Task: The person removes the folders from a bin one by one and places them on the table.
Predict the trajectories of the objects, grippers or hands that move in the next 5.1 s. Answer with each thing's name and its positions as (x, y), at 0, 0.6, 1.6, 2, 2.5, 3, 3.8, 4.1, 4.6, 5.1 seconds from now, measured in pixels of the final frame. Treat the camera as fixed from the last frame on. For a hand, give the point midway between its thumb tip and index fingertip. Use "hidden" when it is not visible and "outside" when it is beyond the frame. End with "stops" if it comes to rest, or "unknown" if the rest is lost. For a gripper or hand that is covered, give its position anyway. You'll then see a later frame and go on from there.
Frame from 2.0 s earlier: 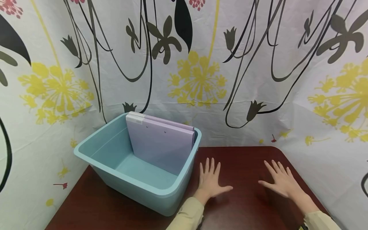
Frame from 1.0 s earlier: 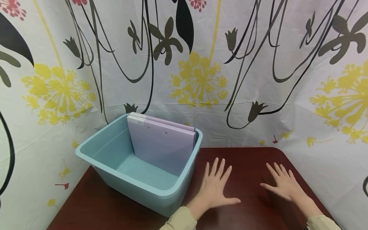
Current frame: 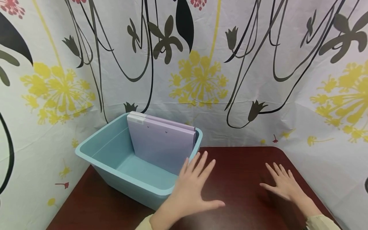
left hand: (222, 181) (178, 176) (112, 159) (100, 158) stops

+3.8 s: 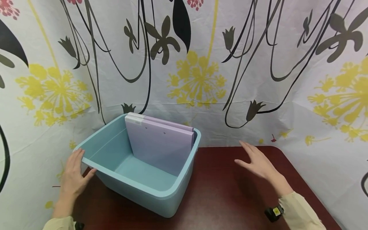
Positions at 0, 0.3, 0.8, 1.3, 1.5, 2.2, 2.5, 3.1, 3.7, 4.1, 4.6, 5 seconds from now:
lilac plastic folder: (159, 144) (159, 144) (159, 144) (159, 144) (159, 144) (159, 144) (159, 144) (159, 144) (158, 145) (157, 145) (157, 143) (158, 135)
right hand: (241, 151) (234, 144) (226, 136) (218, 132) (216, 130) (200, 128) (193, 129) (185, 133) (182, 136) (181, 136) (184, 132) (187, 128)

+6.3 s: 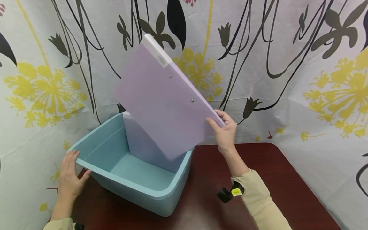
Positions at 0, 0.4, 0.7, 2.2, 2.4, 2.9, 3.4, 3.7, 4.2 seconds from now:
lilac plastic folder: (167, 101) (182, 87) (191, 83) (233, 96) (234, 100) (238, 110) (241, 123) (240, 131) (236, 142)
right hand: (212, 115) (229, 110) (239, 111) (284, 124) (284, 127) (285, 134) (285, 144) (282, 151) (275, 161)

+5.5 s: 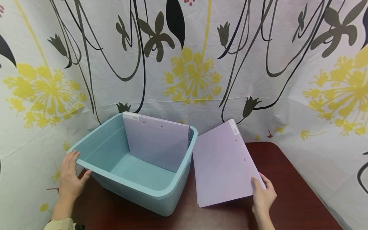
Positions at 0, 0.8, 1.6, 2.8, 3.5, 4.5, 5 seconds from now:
lilac plastic folder: (225, 165) (222, 172) (221, 174) (217, 175) stops
right hand: (259, 175) (255, 183) (254, 187) (256, 186) (243, 158) (209, 132) (196, 128)

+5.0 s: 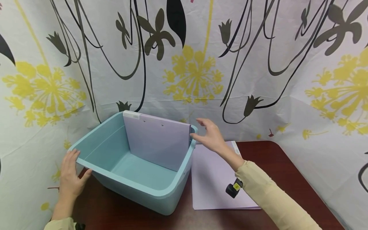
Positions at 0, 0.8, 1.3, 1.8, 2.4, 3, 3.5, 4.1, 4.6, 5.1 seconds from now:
lilac plastic folder: (158, 141) (158, 141) (158, 141) (157, 141) (156, 141) (157, 136) (159, 122) (165, 101) (177, 85) (204, 80)
right hand: (197, 127) (180, 122) (177, 122) (175, 127) (172, 127) (177, 122) (186, 112) (205, 102) (224, 100) (252, 105)

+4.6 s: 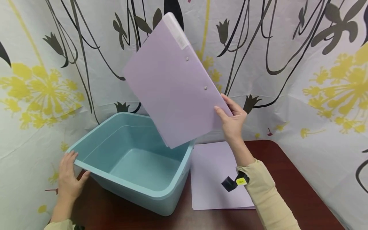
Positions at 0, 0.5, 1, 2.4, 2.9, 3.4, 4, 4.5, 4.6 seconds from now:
lilac plastic folder: (175, 85) (202, 80) (225, 83) (265, 122) (270, 138) (272, 153) (273, 163) (270, 167) (270, 167)
right hand: (222, 100) (250, 104) (274, 110) (308, 142) (312, 155) (311, 166) (312, 169) (309, 172) (308, 173)

